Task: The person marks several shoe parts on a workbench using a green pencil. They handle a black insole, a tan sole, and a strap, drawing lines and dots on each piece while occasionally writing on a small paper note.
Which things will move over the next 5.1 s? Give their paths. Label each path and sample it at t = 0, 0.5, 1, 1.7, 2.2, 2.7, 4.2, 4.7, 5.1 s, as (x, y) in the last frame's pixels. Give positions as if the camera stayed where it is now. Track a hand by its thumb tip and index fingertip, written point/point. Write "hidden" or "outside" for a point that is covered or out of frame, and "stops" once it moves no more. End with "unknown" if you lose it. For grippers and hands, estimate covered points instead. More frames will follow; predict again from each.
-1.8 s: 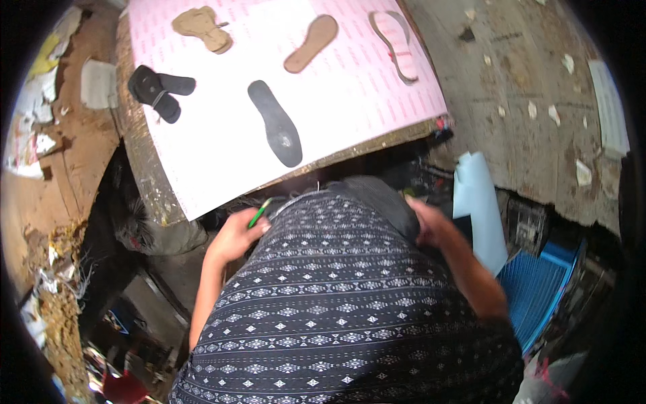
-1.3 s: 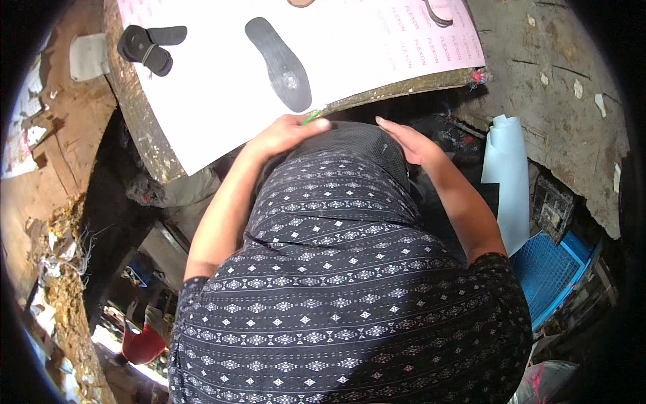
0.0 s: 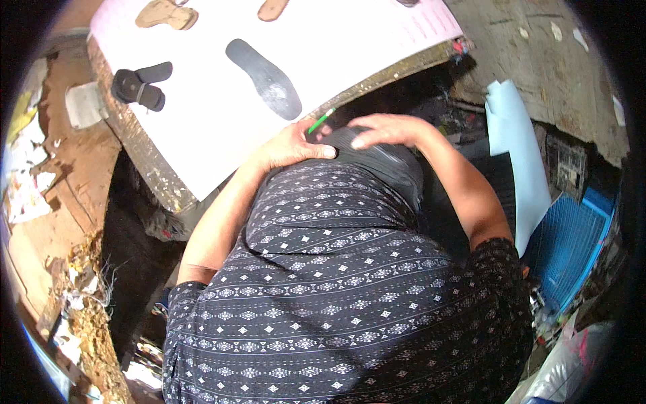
green pencil: (320, 121) (274, 139) (274, 113) (222, 51) (222, 52) (222, 58) (198, 40) (291, 79) (258, 93)
black insole with white dots: (264, 79) (264, 79) (264, 79) (248, 99) (248, 97) (247, 101) (238, 86) (259, 79) (257, 71)
left hand: (333, 155)/(328, 135) (291, 145)/(286, 154) (275, 126)/(283, 121) (277, 144)/(248, 142) (281, 141)/(254, 139) (274, 144)/(252, 141) (256, 103)/(246, 94) (262, 93)/(254, 78) (286, 87)/(266, 66)
right hand: (352, 147)/(347, 131) (437, 161)/(433, 157) (413, 169)/(407, 154) (227, 68)/(224, 46) (229, 70)/(222, 54) (230, 73)/(221, 58) (197, 55)/(205, 49) (277, 84)/(280, 80) (264, 119)/(264, 102)

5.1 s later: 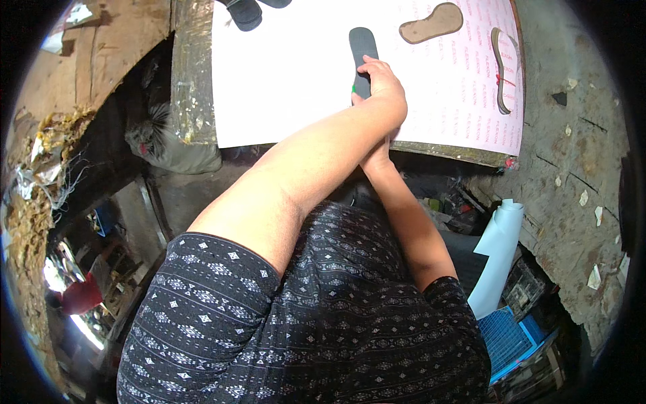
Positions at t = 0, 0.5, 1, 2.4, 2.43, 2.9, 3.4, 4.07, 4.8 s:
green pencil: (354, 90) (392, 149) (407, 43) (547, 17) (553, 17) (404, 38) (371, 37) (390, 96) (378, 36)
black insole with white dots: (363, 71) (365, 71) (356, 75) (366, 97) (366, 97) (375, 96) (374, 92) (384, 89) (377, 91)
left hand: (376, 102)/(372, 72) (373, 93)/(368, 75) (358, 96)/(349, 72) unknown
right hand: (343, 115)/(353, 100) (377, 146)/(378, 139) (395, 58)/(390, 60) unknown

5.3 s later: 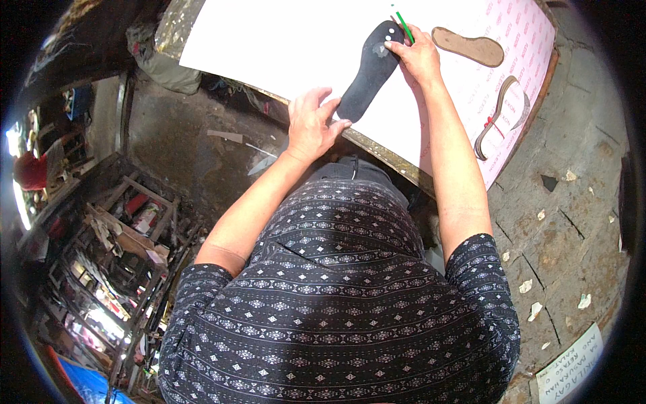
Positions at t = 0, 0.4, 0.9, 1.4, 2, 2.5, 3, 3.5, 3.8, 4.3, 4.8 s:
green pencil: (404, 24) (400, 24) (361, 36) (383, 8) (434, 94) (388, 91) (387, 159) (448, 85) (429, 58) (420, 55) (441, 62)
black insole with white dots: (370, 73) (370, 71) (363, 77) (373, 64) (394, 74) (407, 73) (409, 69) (385, 71) (297, 57) (287, 46) (299, 34)
left hand: (345, 126)/(338, 102) (343, 121)/(340, 99) (360, 98)/(378, 80) (380, 93)/(380, 67) (367, 102)/(402, 67) (408, 106)/(419, 77) (402, 97)/(407, 77) (381, 105)/(378, 71) (314, 90)/(289, 76) (302, 67)/(271, 51) (305, 58)/(275, 41)
right hand: (386, 45)/(400, 26) (387, 46)/(400, 27) (364, 28)/(363, 37) (382, 14)/(387, 20) (424, 85)/(423, 84) (371, 117)/(382, 105) (376, 146)/(380, 136) (435, 77)/(433, 75) (409, 49)/(404, 55) (402, 48)/(401, 51) (413, 53)/(411, 60)

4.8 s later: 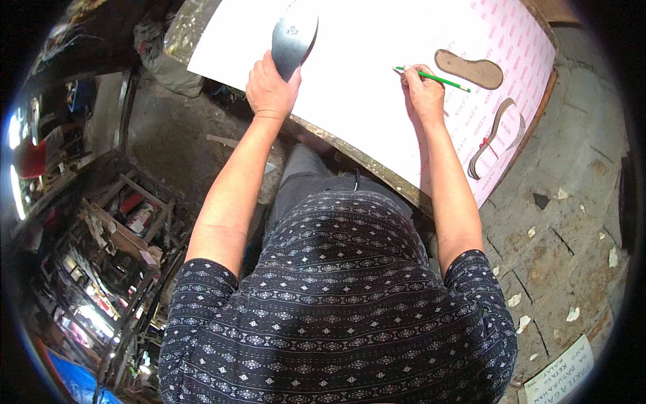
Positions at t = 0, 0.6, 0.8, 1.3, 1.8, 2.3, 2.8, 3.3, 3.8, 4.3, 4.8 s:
green pencil: (433, 78) (382, 86) (364, 89) (388, 60) (382, 57) (382, 53) (385, 51) (386, 50) (392, 48) (403, 97) (401, 98)
black insole with white dots: (292, 46) (287, 45) (287, 44) (287, 44) (283, 46) (280, 46) (279, 46) (278, 47) (277, 48) stops
left hand: (297, 70)/(268, 52) (294, 68)/(266, 51) (293, 68)/(265, 51) (294, 68)/(264, 51) (290, 68)/(261, 51) (288, 69)/(257, 52) stops
right hand: (404, 68)/(403, 75) (352, 86)/(351, 92) (337, 89)/(340, 93) (357, 60)/(357, 70) (349, 59)/(352, 68) (350, 56)/(353, 66) (354, 52)/(354, 61) (355, 48)/(355, 57) (360, 46)/(360, 52) (370, 97)/(371, 104) (368, 97)/(370, 103)

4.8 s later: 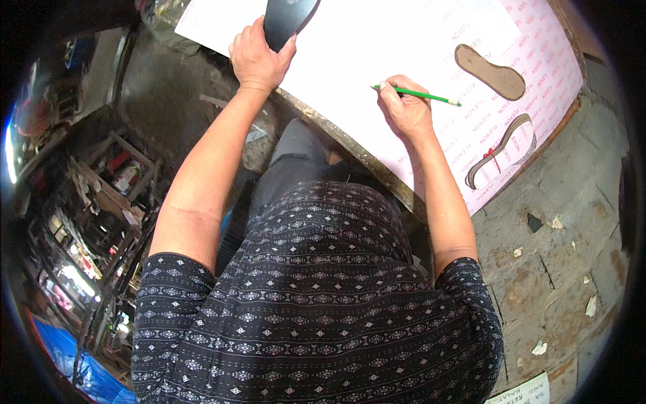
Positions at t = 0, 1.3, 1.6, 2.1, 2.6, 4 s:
green pencil: (417, 94) (425, 90) (427, 89) (442, 82) (410, 111) (522, 57)
black insole with white dots: (287, 20) (285, 23) (284, 23) (283, 20) (301, 10) (393, 64)
left hand: (294, 39)/(264, 18) (293, 39)/(264, 18) (294, 39)/(263, 19) (290, 39)/(262, 20) (304, 40)/(274, 17) (469, 45)/(474, 18)
right hand: (381, 85)/(382, 92) (390, 78)/(390, 86) (391, 76)/(390, 84) (406, 63)/(400, 73) (397, 110)/(390, 103) (513, 36)/(506, 39)

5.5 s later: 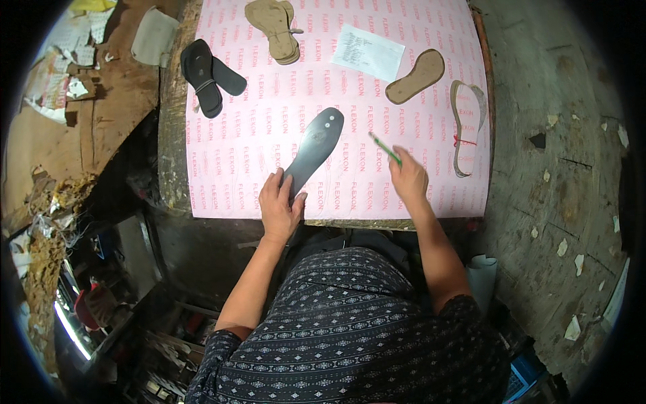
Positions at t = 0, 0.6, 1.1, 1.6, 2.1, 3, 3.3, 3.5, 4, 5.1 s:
green pencil: (386, 148) (374, 45) (477, 118) (400, 97) (258, 14) (234, 66) (355, 119) (393, 144) (388, 132) (359, 107)
black insole with white dots: (312, 154) (314, 149) (330, 141) (378, 111) (238, 48) (203, 64) stops
tied bundle of tan sole patterns: (275, 29) (275, 29) (275, 29) (275, 29) (275, 29) (275, 29) (275, 29) (273, 23) (281, 70) (311, 146)
small white paper note: (367, 53) (358, 39) stops
left hand: (303, 196)/(289, 176) (302, 190)/(288, 172) (332, 168)/(331, 164) (348, 125)/(341, 123) (212, 92)/(214, 84) (224, 95)/(206, 83) (269, 69)/(250, 58) (294, 39)/(265, 39) (278, 79)/(290, 78) (300, 156)/(323, 157)
right hand: (390, 156)/(396, 145) (375, 58)/(385, 49) (471, 129)/(470, 129) (386, 116)/(388, 119) (245, 34)/(247, 33) (245, 83)/(249, 82) (358, 132)/(360, 132) (390, 154)/(390, 155) (386, 146)/(384, 150) (355, 130)/(354, 129)

